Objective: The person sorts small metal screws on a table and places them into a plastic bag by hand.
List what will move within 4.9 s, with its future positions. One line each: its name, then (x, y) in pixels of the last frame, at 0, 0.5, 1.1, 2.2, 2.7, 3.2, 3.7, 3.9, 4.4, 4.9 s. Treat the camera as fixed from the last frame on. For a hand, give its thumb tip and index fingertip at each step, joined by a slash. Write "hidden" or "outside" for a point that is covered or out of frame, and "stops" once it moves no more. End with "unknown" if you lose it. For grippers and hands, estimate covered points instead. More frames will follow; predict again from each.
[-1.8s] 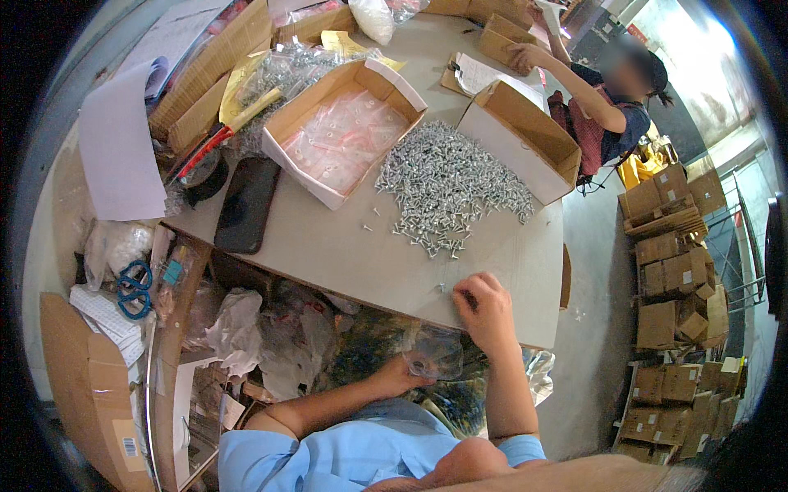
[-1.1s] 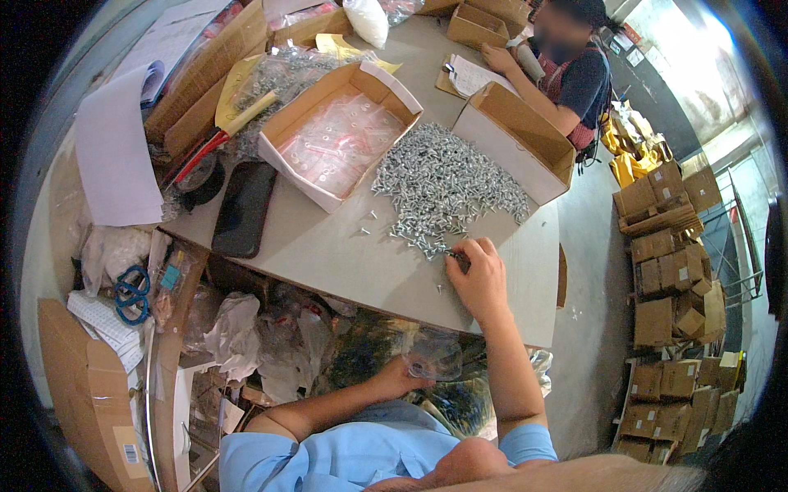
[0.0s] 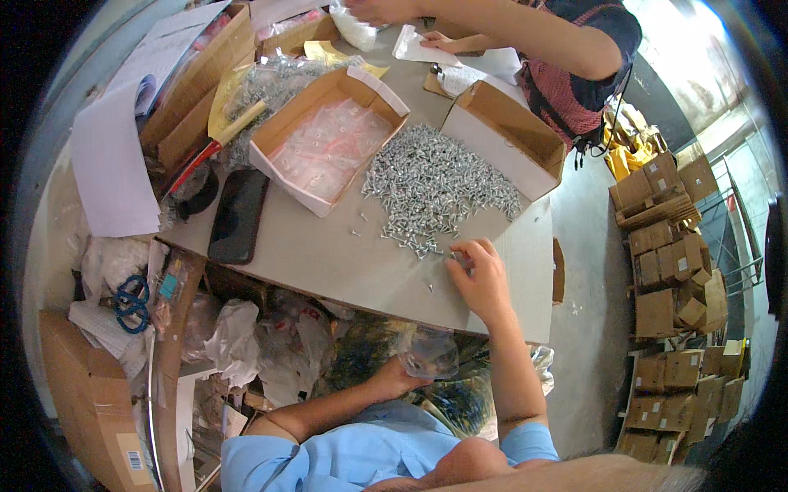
small clear zip bag: (415, 373) (411, 373) (395, 368) (406, 361) (308, 127) hidden hidden hidden hidden hidden
small clear zip bag: hidden hidden hidden hidden hidden hidden (327, 111) (325, 108) (345, 337) (358, 372)
bunch of small metal screws: (459, 260) (434, 320) hidden hidden hidden hidden hidden hidden hidden hidden
left hand: (429, 382)/(427, 371) (430, 381)/(427, 370) (402, 372)/(397, 361) (406, 351)/(404, 344) (312, 111)/(303, 111) (361, 111)/(353, 108) (333, 95)/(331, 96) (324, 100)/(324, 96) (353, 321)/(346, 320) (368, 360)/(366, 361)
right hand: (451, 267)/(453, 256) (423, 320)/(426, 313) (422, 341)/(425, 335) (421, 359)/(427, 352) (465, 308)/(472, 310) (456, 302)/(460, 300) (441, 268)/(449, 244) (412, 223)/(428, 192) (420, 300)/(440, 252) (447, 290)/(477, 253)

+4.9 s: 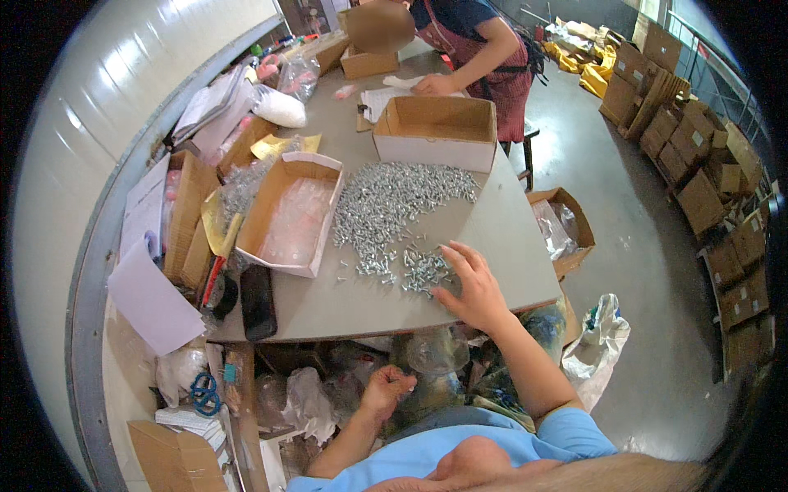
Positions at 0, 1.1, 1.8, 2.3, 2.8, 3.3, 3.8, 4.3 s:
small clear zip bag: (405, 390) (433, 377) (434, 383) (445, 382) (460, 380) stops
bunch of small metal screws: hidden hidden hidden hidden (482, 270) (459, 280) stops
left hand: (410, 377)/(409, 378) (438, 378)/(440, 370) (438, 374)/(441, 370) (454, 386)/(454, 369) (467, 377)/(461, 358) (469, 380)/(467, 362) (471, 382)/(471, 365) (472, 382)/(469, 375)
right hand: (438, 290)/(448, 247) (419, 214)/(419, 211) (450, 200)/(447, 196) (464, 219)/(460, 215) (483, 271)/(474, 259) (458, 290)/(452, 269) (457, 284)/(456, 275) (458, 296)/(449, 285)

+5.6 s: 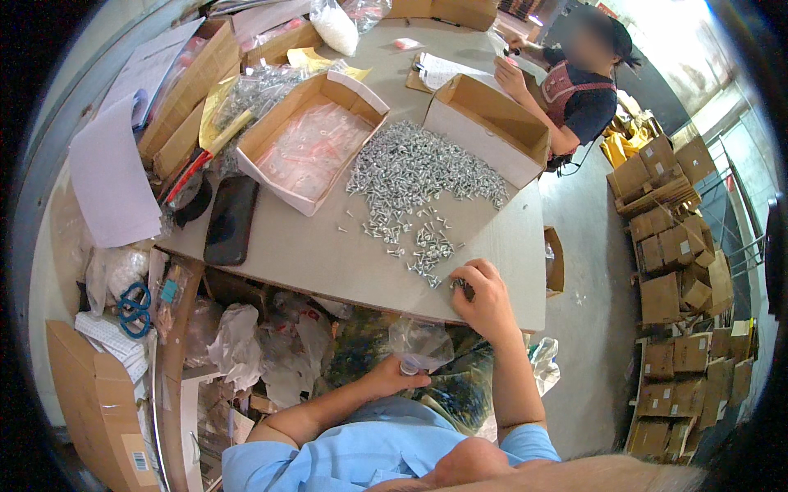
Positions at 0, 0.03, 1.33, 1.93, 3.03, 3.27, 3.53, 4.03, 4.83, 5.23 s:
small clear zip bag: (411, 370) (411, 370) (413, 370) (413, 370) (414, 368) (413, 368) (413, 369) (411, 367) (402, 364) (390, 364)
bunch of small metal screws: (463, 288) (463, 288) (439, 304) hidden hidden hidden hidden hidden hidden hidden
bunch of small metal screws: hidden hidden hidden (432, 266) (443, 274) (439, 272) (438, 270) (447, 305) hidden hidden
left hand: (430, 381)/(430, 369) (430, 381)/(430, 368) (431, 381)/(434, 370) (429, 379)/(426, 373) (430, 378)/(427, 371) (429, 379)/(426, 371) (429, 379)/(428, 370) (428, 377)/(427, 365) (421, 373)/(418, 355) (407, 371)/(401, 359)
right hand: (461, 287)/(460, 273) (462, 287)/(461, 273) (440, 306)/(444, 296) (419, 290)/(433, 270) (434, 283)/(438, 269) (434, 276)/(438, 258) (436, 272)/(436, 259) (444, 309)/(446, 297) (436, 324)/(439, 319) (438, 319)/(440, 315)

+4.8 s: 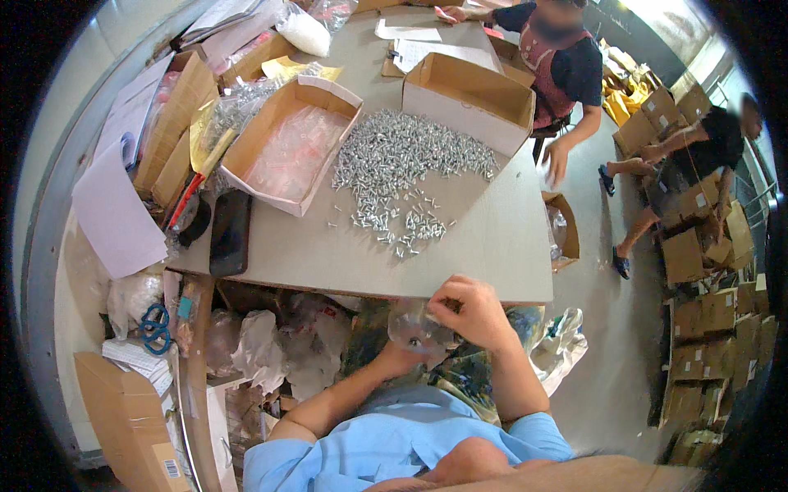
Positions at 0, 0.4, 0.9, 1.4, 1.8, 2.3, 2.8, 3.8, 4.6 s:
small clear zip bag: (415, 349) (404, 351) (377, 360) (404, 341) (266, 180) hidden hidden hidden hidden
small clear zip bag: hidden hidden hidden hidden hidden hidden (297, 124) (367, 330) (376, 347)
bunch of small metal screws: hidden hidden hidden hidden hidden hidden hidden (432, 247) (455, 267)
left hand: (435, 357)/(430, 339) (421, 356)/(414, 345) (393, 379)/(392, 347) (397, 341)/(395, 336) (264, 166)/(263, 171) (283, 117)/(283, 119) (282, 117)/(282, 117) (367, 324)/(366, 317) (380, 348)/(380, 344)
right hand: (437, 306)/(439, 300) (437, 300)/(439, 297) (400, 379)/(401, 371) (409, 351)/(412, 342) (456, 294)/(461, 292) (459, 281)/(465, 278) (459, 280)/(462, 277) (440, 262)/(435, 236) (456, 273)/(458, 256)

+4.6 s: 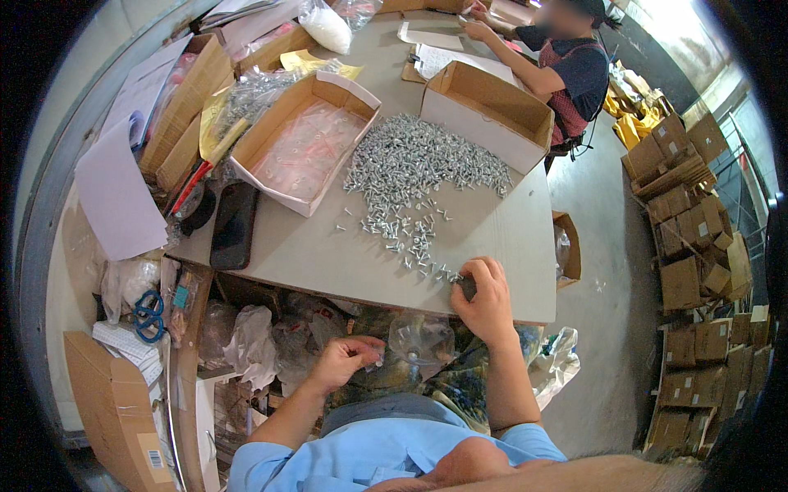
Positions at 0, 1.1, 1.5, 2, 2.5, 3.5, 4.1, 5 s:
small clear zip bag: (374, 354) (417, 364) (419, 364) (421, 363) (421, 364) (420, 364) (421, 363) (410, 356)
bunch of small metal screws: (462, 282) (455, 320) hidden hidden hidden hidden hidden hidden
left hand: (378, 356)/(378, 351) (434, 372)/(436, 355) (434, 376)/(436, 359) (436, 380)/(436, 370) (436, 376)/(439, 366) (437, 375)/(439, 367) (438, 377)/(438, 363) (429, 362)/(419, 351)
right hand: (462, 288)/(465, 270) (453, 315)/(451, 306) (445, 281)/(449, 272) (428, 270)/(438, 256) (426, 308)/(427, 299) (430, 297)/(430, 288) (434, 253)/(437, 238) (440, 307)/(445, 305)

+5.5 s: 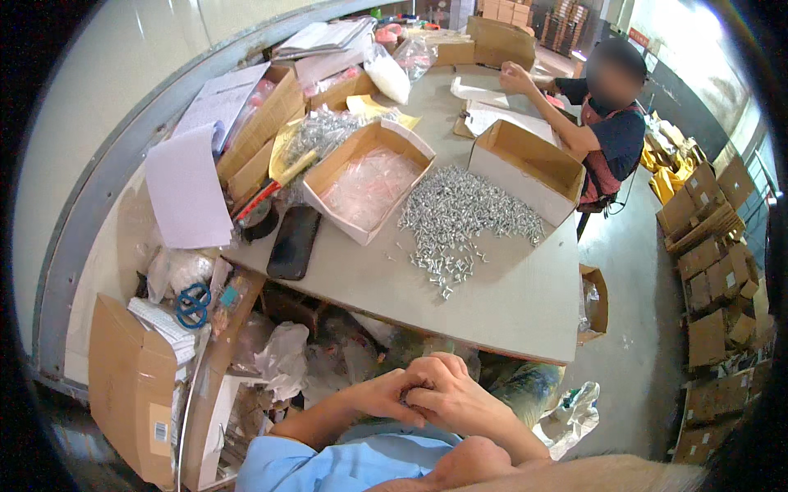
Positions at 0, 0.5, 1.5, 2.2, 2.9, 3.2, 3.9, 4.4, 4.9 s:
small clear zip bag: (406, 396) (423, 381) hidden hidden hidden hidden hidden hidden hidden
small clear zip bag: hidden hidden hidden hidden (391, 196) (399, 286) (391, 370) (409, 387) (436, 396)
bunch of small metal screws: hidden hidden hidden hidden hidden (444, 282) (462, 295) (465, 299) (469, 299)
left hand: (419, 426)/(436, 393) (419, 383)/(419, 377) (388, 155)/(386, 150) (391, 178)/(390, 177) (392, 202)/(395, 187) (405, 283)/(405, 282) (395, 352)/(392, 355) (413, 387)/(404, 386) (442, 405)/(446, 388)
right hand: (414, 410)/(409, 398) (430, 388)/(434, 380) (489, 333)/(492, 331) (486, 334)/(489, 330) (485, 313)/(486, 283) (451, 305)/(445, 275) (470, 312)/(476, 285) stops

